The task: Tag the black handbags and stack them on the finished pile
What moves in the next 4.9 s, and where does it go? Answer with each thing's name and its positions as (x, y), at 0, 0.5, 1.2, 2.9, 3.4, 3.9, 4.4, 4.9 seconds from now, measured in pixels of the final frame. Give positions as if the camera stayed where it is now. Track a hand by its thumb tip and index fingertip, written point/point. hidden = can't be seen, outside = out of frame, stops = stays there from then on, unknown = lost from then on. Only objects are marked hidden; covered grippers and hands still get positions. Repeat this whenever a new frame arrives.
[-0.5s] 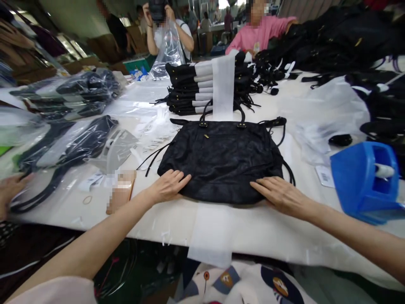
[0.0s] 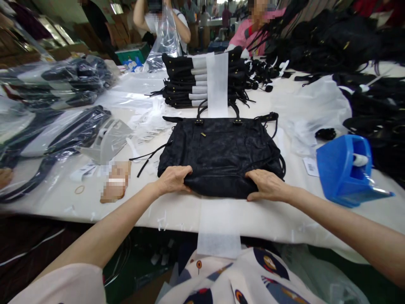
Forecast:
left hand: (190, 190)/(189, 176) (193, 170)/(187, 169) (208, 197)/(205, 179) (196, 156)/(195, 157) (194, 154)/(186, 157) unknown
right hand: (247, 197)/(245, 180) (256, 178)/(250, 167) (244, 189)/(242, 181) (218, 156)/(221, 164) (215, 159)/(226, 166) (213, 159)/(227, 164) (218, 161)/(230, 163) (193, 157)/(202, 155)

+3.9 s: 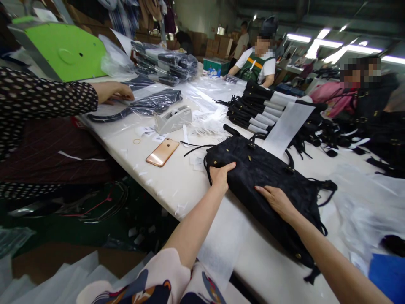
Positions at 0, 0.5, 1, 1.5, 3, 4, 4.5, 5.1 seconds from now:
black handbag: (263, 186) (263, 184) (264, 187) (271, 182) (263, 185) (264, 181) (261, 186) (264, 179)
right hand: (256, 186)/(265, 199) (261, 191)/(269, 200) (239, 173)/(246, 176) (238, 176)/(241, 177) (280, 214)/(288, 218) unknown

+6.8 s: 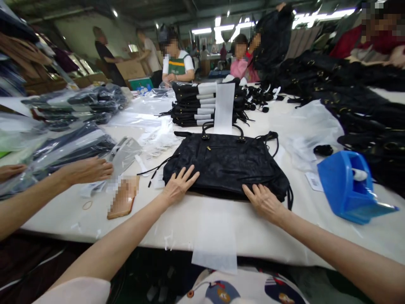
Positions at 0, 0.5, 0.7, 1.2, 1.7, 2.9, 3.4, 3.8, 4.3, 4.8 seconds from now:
black handbag: (227, 166) (227, 171) (227, 164) (226, 166) (226, 164) (234, 172) stops
white wrapping paper strip: (224, 109) (224, 109) (224, 109) (224, 109) (229, 106) (223, 116) (222, 126) (221, 112) (226, 165) (224, 166)
left hand: (184, 184)/(196, 174) (187, 189)/(198, 181) (184, 183)/(197, 174) (185, 178)/(196, 171) (203, 189)/(216, 172) (236, 218)/(243, 196) unknown
right hand: (256, 196)/(244, 186) (265, 197)/(251, 188) (260, 194)/(246, 184) (235, 205)/(219, 198) (215, 213)/(206, 200) (259, 251)/(241, 247) (226, 117)/(228, 115) (223, 109)/(223, 106) (241, 176)/(230, 172) (245, 179)/(230, 174)

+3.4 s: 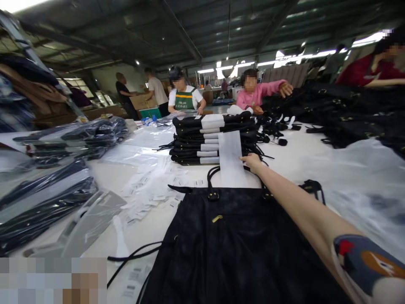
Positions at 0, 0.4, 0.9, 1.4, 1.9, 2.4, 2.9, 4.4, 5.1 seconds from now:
white wrapping paper strip: (231, 160) (231, 146) (271, 283) outside outside outside (262, 270) outside outside
right hand: (239, 158)/(242, 155) (237, 154)/(236, 149) (286, 292)/(260, 275) outside/(263, 290) outside (279, 215)/(262, 202) (250, 191)/(247, 188) (279, 265)/(259, 254) (280, 285)/(259, 271)

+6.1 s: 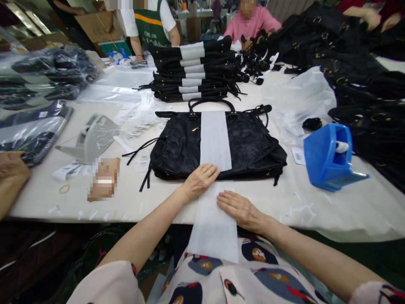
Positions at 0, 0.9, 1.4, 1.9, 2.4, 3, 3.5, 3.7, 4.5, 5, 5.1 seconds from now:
white wrapping paper strip: (215, 156) (215, 149) (215, 144) (216, 144) (214, 140) (215, 138) (215, 144) (215, 144) (216, 143) (214, 140) (214, 140)
piece of clear tape: hidden hidden hidden hidden hidden (351, 181) (291, 181) (253, 157) (219, 137) stops
left hand: (213, 179)/(219, 172) (209, 164)/(211, 159) (212, 157)/(215, 151) (218, 162)/(222, 151) (219, 160)/(223, 150) stops
right hand: (229, 210)/(216, 205) (220, 157)/(223, 163) (219, 157)/(225, 163) (242, 149)/(243, 145) unknown

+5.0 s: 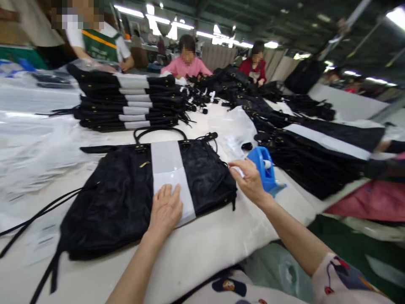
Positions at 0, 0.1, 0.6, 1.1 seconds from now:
piece of clear tape: hidden hidden (278, 178) (284, 199)
right hand: (235, 170)/(229, 166) (268, 165)/(264, 166) (277, 177)/(280, 180) (290, 202)/(285, 203)

